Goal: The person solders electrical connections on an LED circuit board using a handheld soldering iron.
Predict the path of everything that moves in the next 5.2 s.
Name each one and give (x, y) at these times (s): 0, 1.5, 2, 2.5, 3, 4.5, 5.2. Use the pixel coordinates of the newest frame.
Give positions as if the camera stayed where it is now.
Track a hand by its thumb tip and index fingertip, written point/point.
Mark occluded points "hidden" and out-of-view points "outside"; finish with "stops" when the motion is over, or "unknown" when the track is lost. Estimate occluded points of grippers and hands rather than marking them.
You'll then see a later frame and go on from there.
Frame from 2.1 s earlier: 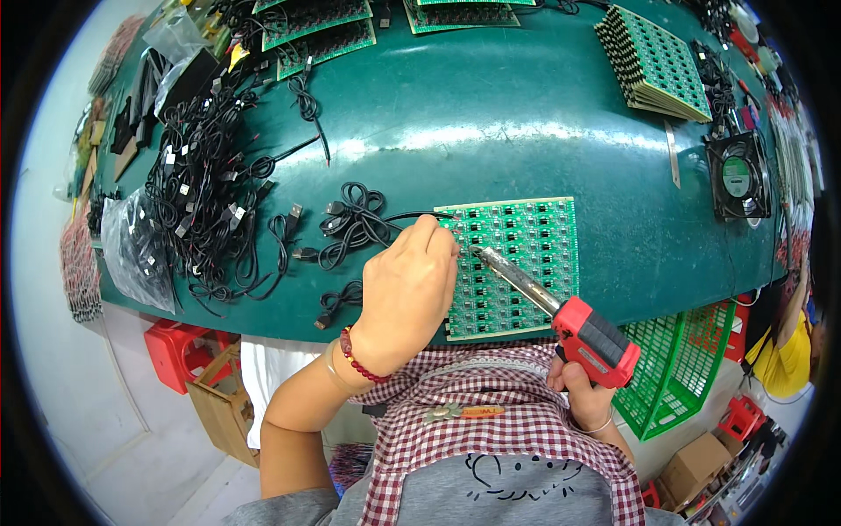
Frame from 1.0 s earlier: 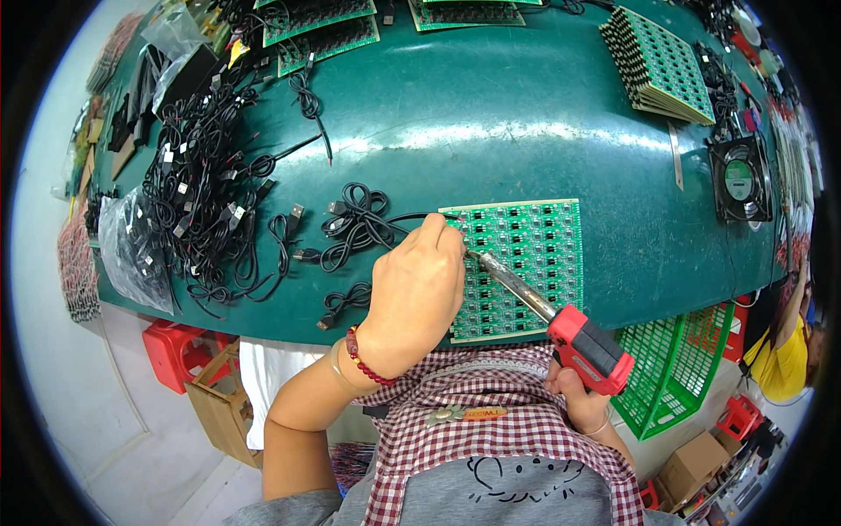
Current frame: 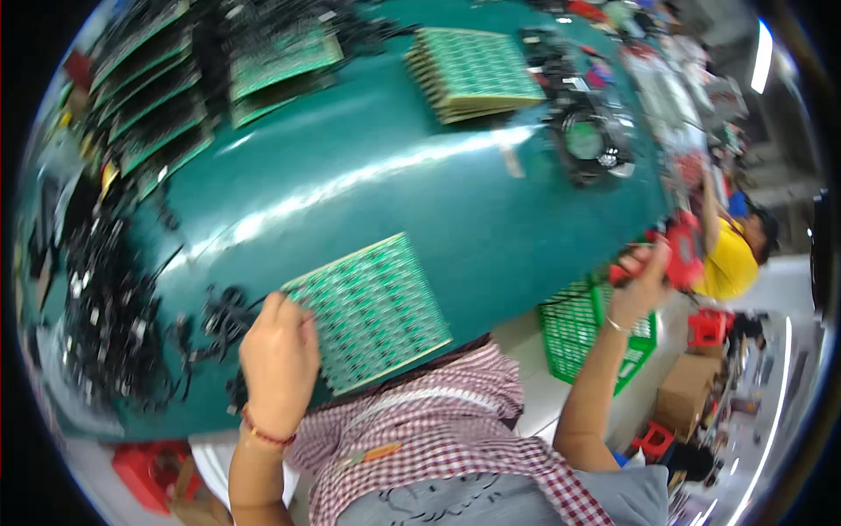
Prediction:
red soldering gun: (679, 250) (488, 357) (474, 363) (475, 368) (492, 352) (519, 321) (493, 352)
black USB cable: (164, 210) (164, 210) (164, 210) (164, 210) (164, 210) hidden (253, 392)
left hand: (303, 321)/(301, 322) (311, 322)/(304, 320) (311, 323)/(307, 317) (311, 320)/(305, 316) (311, 318)/(306, 316) (249, 334)/(253, 316) (321, 339)/(316, 332)
right hand: (658, 245)/(653, 243) (464, 394)/(457, 378) (454, 398)/(455, 396) (452, 399)/(451, 398) (466, 389)/(458, 366) (506, 349)/(485, 321) (482, 390)/(470, 357)

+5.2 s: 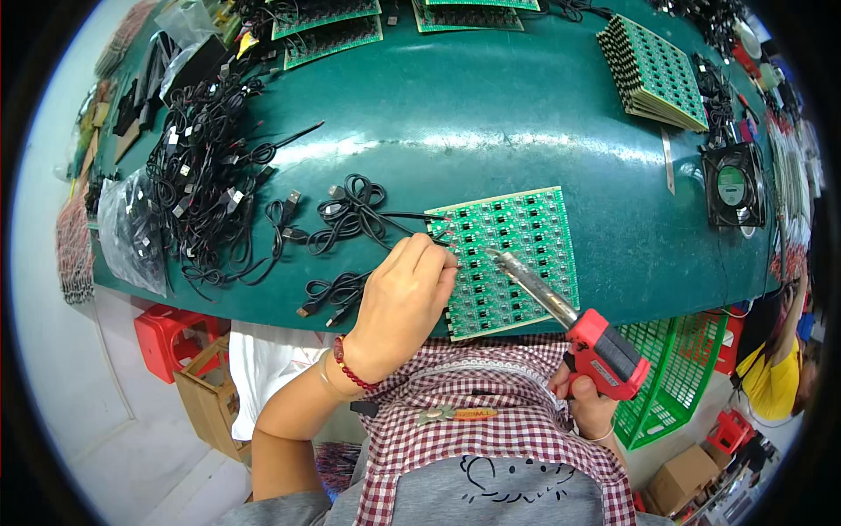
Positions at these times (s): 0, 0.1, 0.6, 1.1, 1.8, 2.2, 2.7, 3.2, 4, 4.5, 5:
red soldering gun: (601, 348) (600, 349) (590, 350) (578, 356) (593, 359) (583, 364) (574, 369) (599, 361) (637, 345) (633, 342) (634, 350)
black USB cable: (347, 300) (346, 300) (342, 288) (342, 287) (341, 287) (344, 284) (347, 282) (347, 280) (354, 284) stops
right hand: (581, 382)/(573, 346) (577, 382)/(570, 346) (564, 381)/(560, 355) (545, 382)/(546, 374) (562, 388)/(558, 381) (552, 393)/(548, 380) (546, 394)/(543, 392) (571, 390)/(559, 374) (614, 367)/(605, 339) (612, 366)/(600, 339) (611, 373)/(601, 345)

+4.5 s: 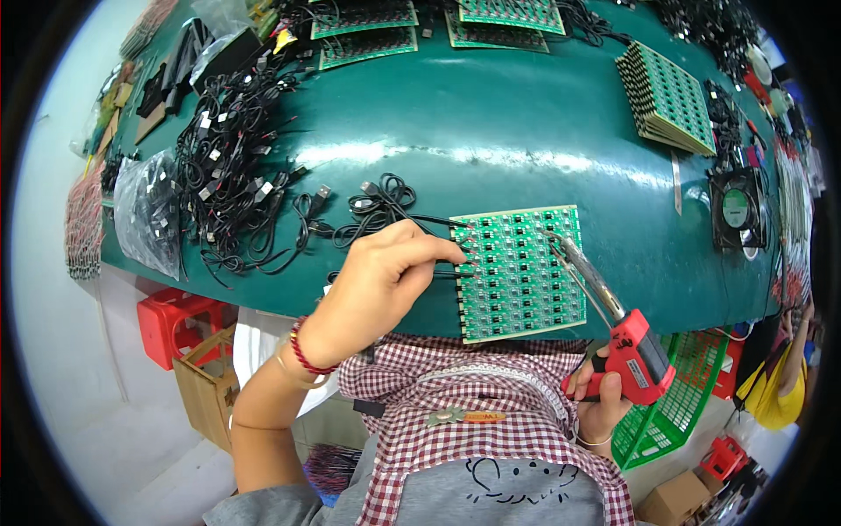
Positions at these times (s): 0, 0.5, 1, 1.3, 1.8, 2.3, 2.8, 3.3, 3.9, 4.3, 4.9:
red soldering gun: (636, 352) (636, 361) (614, 371) (603, 374) (606, 373) (596, 387) (597, 387) (622, 373) (624, 372) (596, 376) (578, 375)
left hand: (426, 264)/(453, 254) (448, 296)/(478, 294) (460, 294)/(465, 282) (463, 294)/(471, 284) (464, 292)/(469, 282) (462, 288)/(468, 283) (460, 296)/(470, 286) (470, 302)/(478, 290) (464, 299)/(467, 288) (460, 286)/(460, 284) (464, 285)/(463, 284)
right hand: (615, 374)/(605, 349) (614, 381)/(605, 356) (590, 397)/(576, 376) (581, 400)/(571, 383) (584, 400)/(572, 384) (560, 416)/(559, 392) (560, 415)/(562, 392) (598, 398)/(566, 398) (601, 397)/(571, 392) (565, 403)/(562, 385) (546, 401)/(547, 392)

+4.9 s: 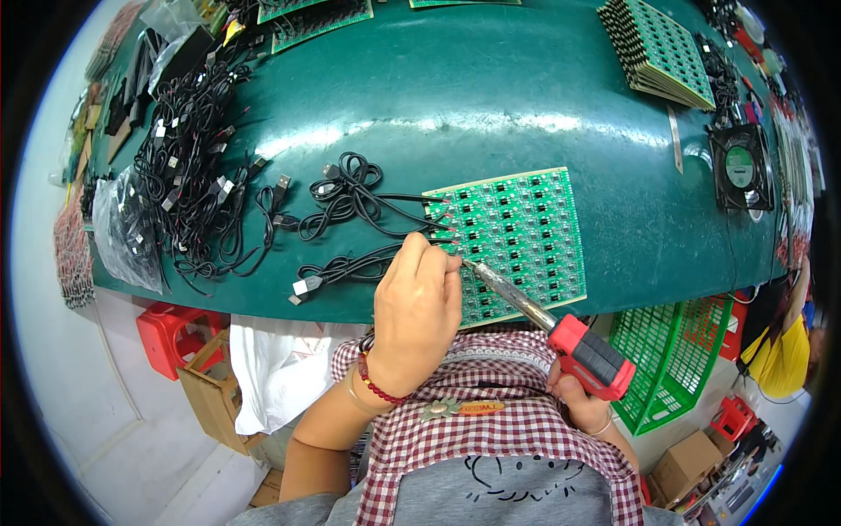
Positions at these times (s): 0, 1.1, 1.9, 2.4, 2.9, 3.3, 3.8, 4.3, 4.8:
red soldering gun: (582, 351) (600, 358) (582, 364) (583, 365) (622, 325) (593, 362) (601, 363) (635, 316) (624, 303)
left hand: (447, 265)/(446, 265) (446, 265)/(443, 262) (450, 274)/(446, 266) (449, 278)/(447, 266) (449, 274)/(445, 267) (450, 273)/(446, 266) (451, 272)/(447, 265) (449, 274)/(446, 267) (445, 283)/(444, 267)
right hand: (550, 381)/(551, 371) (567, 386)/(561, 375) (550, 394)/(551, 382) (551, 393)/(551, 384) (599, 361)/(580, 324) (568, 391)/(559, 384) (569, 392)/(560, 378) (612, 352)/(590, 315) (601, 330)/(585, 301)

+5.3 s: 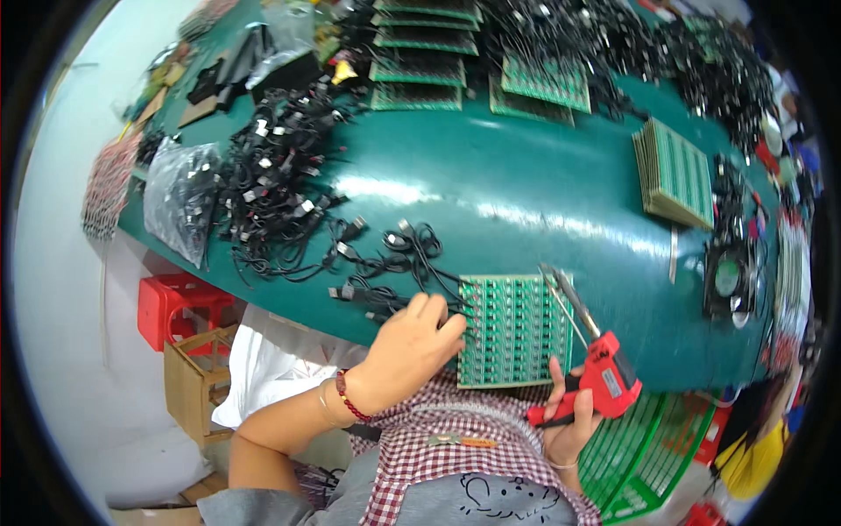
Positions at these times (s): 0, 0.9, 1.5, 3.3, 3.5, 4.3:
red soldering gun: (607, 373) (637, 333) (636, 335) (629, 342) stops
black USB cable: (340, 237) (340, 252) (378, 255) hidden hidden hidden
left hand: (452, 342)/(454, 332) (321, 267)/(319, 257) (371, 249)/(371, 236) (494, 309)/(497, 294) stops
right hand: (589, 387)/(580, 367) (624, 345)/(612, 331) (622, 347)/(612, 332) (615, 355)/(603, 339) unknown

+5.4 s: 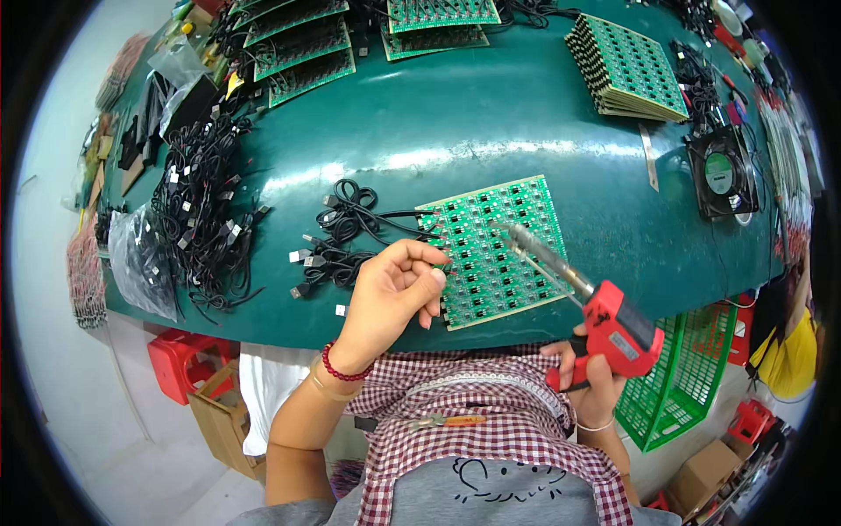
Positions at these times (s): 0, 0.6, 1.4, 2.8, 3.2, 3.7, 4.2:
red soldering gun: (616, 327) (605, 347) (614, 349) (583, 361) (579, 363) (579, 364) (589, 363)
left hand: (441, 276)/(442, 260) (439, 279)/(440, 264) (451, 286)/(453, 278) (444, 289)/(445, 285) stops
right hand: (596, 359)/(580, 329) (585, 379)/(566, 348) (597, 379)/(577, 351) (558, 392)/(551, 365) (550, 394)/(543, 383) (551, 397)/(545, 385) (558, 393)/(553, 388)

